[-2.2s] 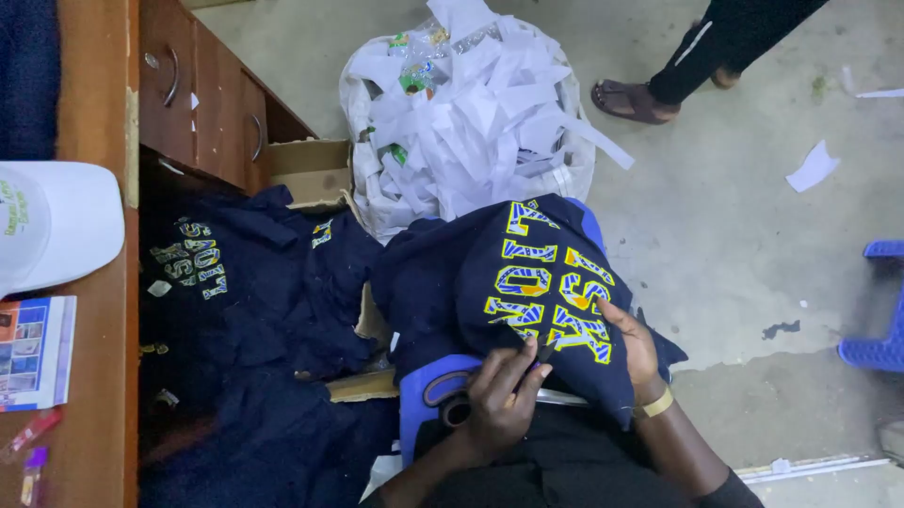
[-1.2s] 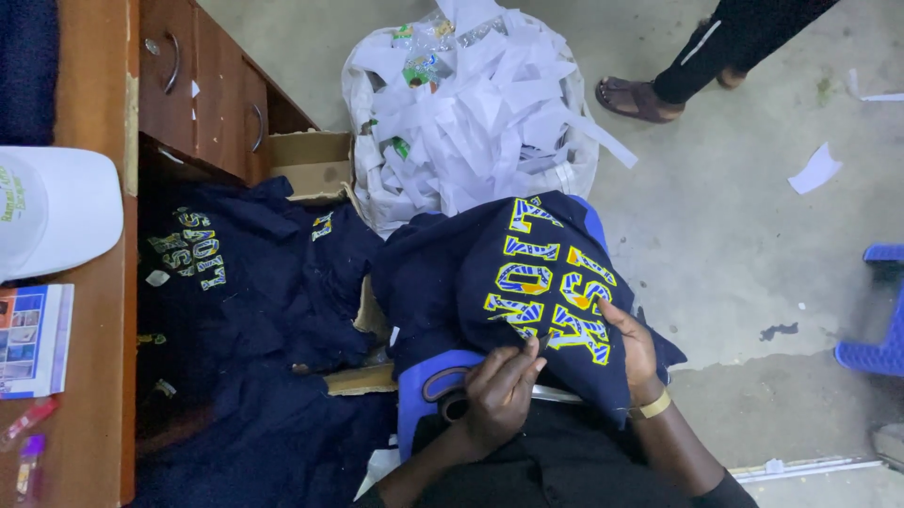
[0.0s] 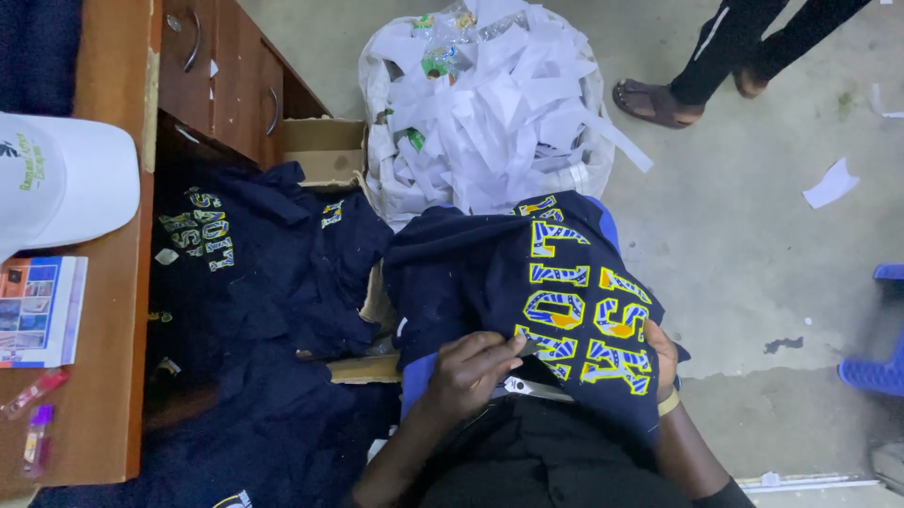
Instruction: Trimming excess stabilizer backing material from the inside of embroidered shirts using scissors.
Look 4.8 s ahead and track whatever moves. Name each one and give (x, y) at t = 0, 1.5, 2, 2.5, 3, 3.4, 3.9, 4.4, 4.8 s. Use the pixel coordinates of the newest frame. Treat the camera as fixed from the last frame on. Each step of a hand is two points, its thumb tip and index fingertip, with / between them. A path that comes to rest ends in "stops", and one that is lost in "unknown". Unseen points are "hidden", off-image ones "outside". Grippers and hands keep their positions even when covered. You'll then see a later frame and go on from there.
navy embroidered shirt: (558, 310) (540, 318) (547, 318) (491, 316) (524, 280) (534, 296) (511, 301) (518, 342) (523, 343)
purple thread snips: (520, 349) (521, 416) (245, 297) (91, 373) (103, 395) stops
white stabilizer backing sheet: hidden hidden hidden hidden hidden hidden (465, 252) (482, 270) (514, 253)
left hand: (518, 360)/(520, 338) (547, 441)/(569, 432) (251, 287)/(227, 273) (104, 358)/(34, 375) (561, 347)/(542, 282) (520, 339)/(546, 309) (468, 300)/(452, 263) (446, 318)/(445, 247) (474, 274)/(478, 245)
right hand: (639, 319)/(588, 312) (598, 356)/(585, 316) (612, 344)/(599, 310) (524, 317)/(525, 274) (564, 324)/(549, 282) (560, 302)/(573, 217) (543, 285)/(515, 242) (544, 317)/(517, 323) (589, 285)/(550, 273)

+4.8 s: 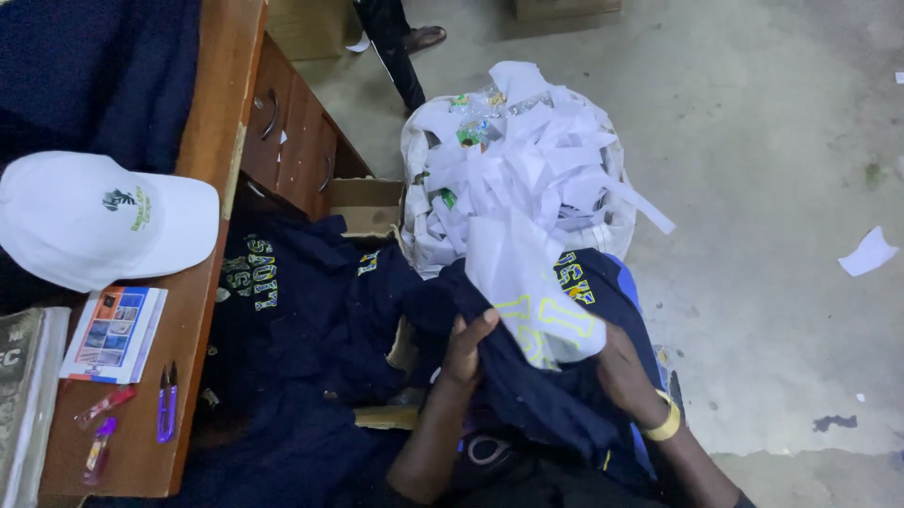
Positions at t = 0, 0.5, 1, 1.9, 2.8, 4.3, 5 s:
navy embroidered shirt: (537, 381) (506, 353) (530, 389) (539, 401) (536, 382) (528, 359) (524, 354)
white stabilizer backing sheet: (530, 296) (543, 265) (576, 281) (523, 320) (545, 350) (560, 356) (561, 349)
left hand: (492, 314)/(498, 289) (588, 403)/(602, 381) (488, 346)/(518, 317) (472, 316)/(487, 310) (469, 369)/(472, 353) (511, 309)/(517, 292) (452, 295)/(457, 283)
right hand: (597, 327)/(563, 317) (586, 319)/(585, 315) (605, 311)/(607, 311) (543, 364)/(566, 308) (652, 325)/(668, 366) (610, 351)/(619, 348) (622, 352)/(644, 381)

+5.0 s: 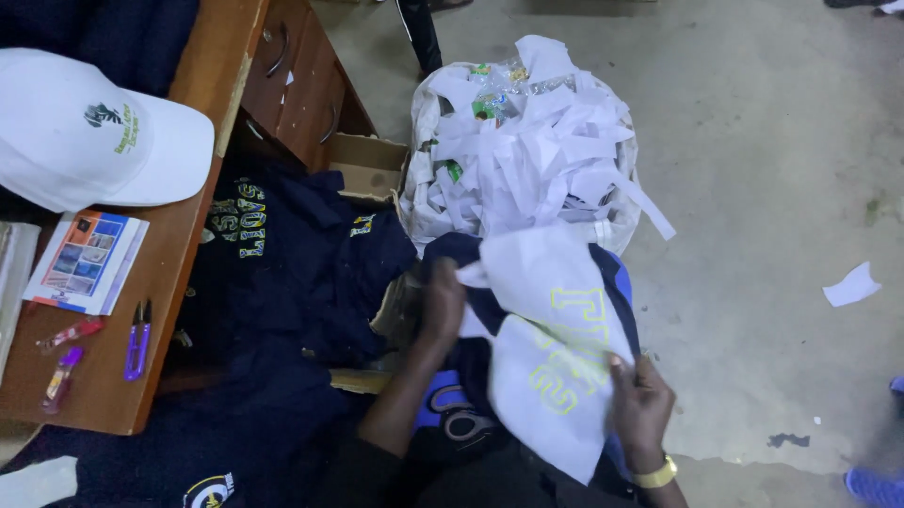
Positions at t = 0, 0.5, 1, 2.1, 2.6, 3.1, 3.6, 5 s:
navy embroidered shirt: (516, 346) (512, 327) (505, 322) (505, 319) (494, 324) (512, 314) (499, 312) (500, 356)
white stabilizer backing sheet: (554, 346) (540, 337) (547, 328) (550, 305) (557, 316) (571, 307) (557, 300) (545, 302)
torn white backing strip: hidden hidden hidden (714, 419) (599, 423) (731, 435) hidden hidden
left hand: (449, 276)/(457, 264) (551, 323)/(560, 324) (577, 333)/(562, 324) (567, 311)/(564, 316) (589, 313)/(586, 301) (593, 320)/(575, 298) (569, 336)/(572, 319) (481, 335)/(483, 332)
right hand: (617, 359)/(635, 391) (581, 326)/(570, 328) (590, 341)/(582, 359) (697, 377)/(698, 362) (600, 338)/(605, 350) (809, 413)/(790, 413) (589, 295)/(581, 312) (539, 385)/(525, 366)

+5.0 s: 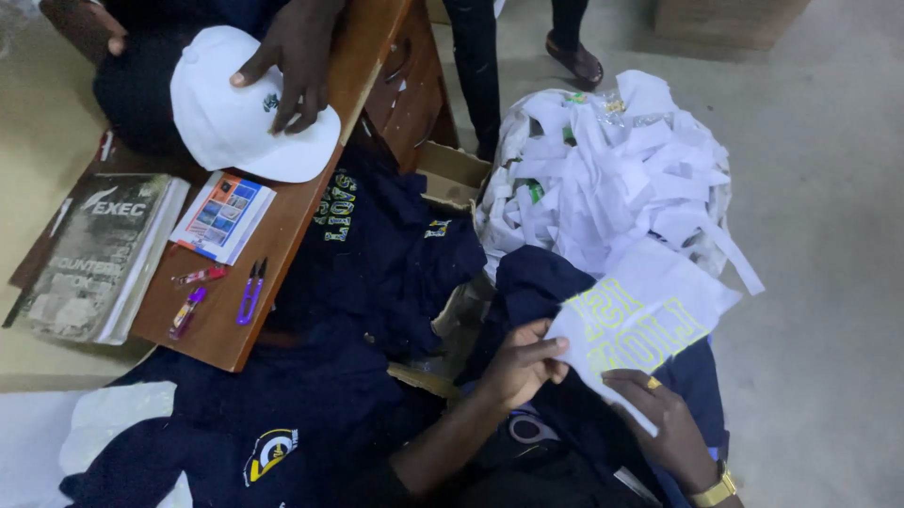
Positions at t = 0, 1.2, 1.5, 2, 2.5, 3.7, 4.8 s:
navy embroidered shirt: (579, 367) (589, 369) (559, 341) (567, 335) (566, 330) (562, 332) (570, 335)
large black-handled scissors: (537, 435) (442, 431) (538, 413) (555, 430) (548, 426) (558, 427) (588, 388)
white stabilizer backing sheet: (636, 322) (689, 351) (646, 312) (673, 322) (670, 326) (666, 319) (657, 334)
left hand: (566, 342)/(566, 340) (438, 434)/(443, 438) (524, 463)/(528, 442) (525, 474)/(527, 447) (523, 452)/(516, 442) (535, 452)/(524, 444) (569, 433)/(559, 424)
right hand: (615, 404)/(603, 382) (749, 422)/(708, 431) (612, 346)/(603, 347) (710, 365)/(688, 339) (705, 369)/(682, 339) (668, 359)/(650, 388) (610, 390)/(587, 392)

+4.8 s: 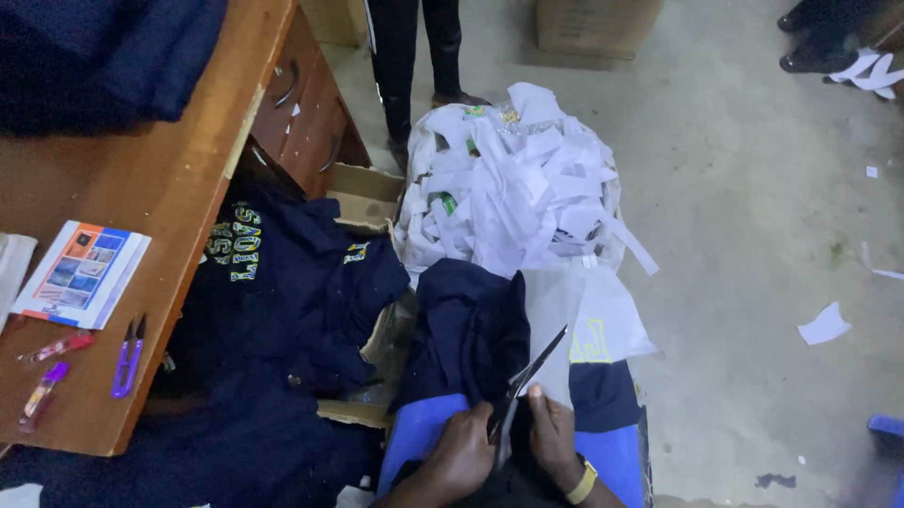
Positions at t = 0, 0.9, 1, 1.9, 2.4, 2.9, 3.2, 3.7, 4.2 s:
navy embroidered shirt: (501, 339) (499, 336) (497, 333) (504, 333) (520, 337) (494, 326) (494, 326) (493, 344) (495, 311)
large black-handled scissors: (516, 391) (484, 407) (487, 407) (497, 392) (483, 315) (507, 303) (499, 298) (387, 232) (387, 271)
white stabilizer backing sheet: (579, 325) (582, 336) (581, 336) (583, 337) (568, 323) (558, 343) (558, 343) (579, 363) (548, 343)
small white backing offcut: hidden hidden hidden hidden (553, 376) (559, 201) (533, 149) hidden hidden
left hand: (504, 439)/(493, 432) (465, 451)/(452, 443) (473, 449)/(454, 444) (485, 444)/(483, 440) (474, 351)/(462, 344) (519, 340)/(515, 322) (516, 332)/(508, 320) (389, 260)/(379, 253) (396, 296)/(376, 288)
right hand: (537, 388)/(517, 394) (522, 399)/(512, 386) (527, 401)/(519, 379) (512, 435)/(499, 417) (532, 404)/(517, 384) (567, 225)/(557, 238) (524, 172)/(540, 179) (515, 285)/(511, 284) (549, 252)/(567, 221)

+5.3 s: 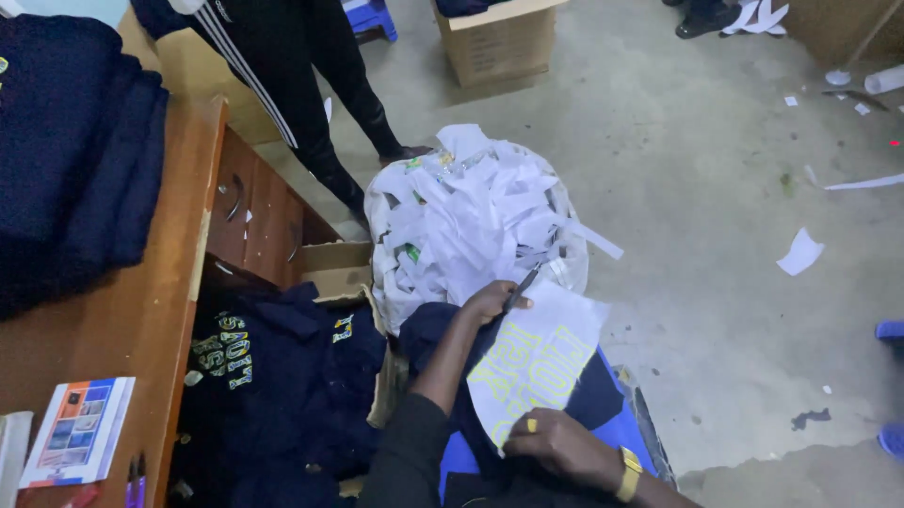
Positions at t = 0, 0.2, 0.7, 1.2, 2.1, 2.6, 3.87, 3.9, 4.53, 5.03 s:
navy embroidered shirt: (508, 374) (506, 385) (509, 373) (514, 373) (527, 368) (504, 375) (489, 356) stops
large black-handled scissors: (520, 289) (460, 276) (397, 369) (355, 338) (388, 360) (426, 313) (472, 409) (471, 413) (477, 414) (469, 397)
white stabilizer backing sheet: (534, 360) (533, 348) (511, 349) (494, 331) (500, 356) (524, 353) (570, 332) (572, 334) (576, 361) (564, 371)
left hand: (533, 305)/(526, 300) (485, 290)/(478, 283) (443, 385)/(431, 377) (385, 341)/(384, 338) (437, 404)/(428, 398) (445, 330)/(449, 301) (458, 464)/(459, 459) (462, 467)/(464, 463) (479, 462)/(471, 459) (474, 450)/(472, 453)
right hand: (519, 450)/(504, 452) (596, 414)/(581, 415) (487, 369)/(469, 340) (444, 377)/(431, 338) (452, 415)/(442, 384) (483, 389)/(480, 388) (506, 387)/(501, 382) (506, 385)/(500, 389) (519, 418)/(516, 408) (533, 501)/(521, 467)

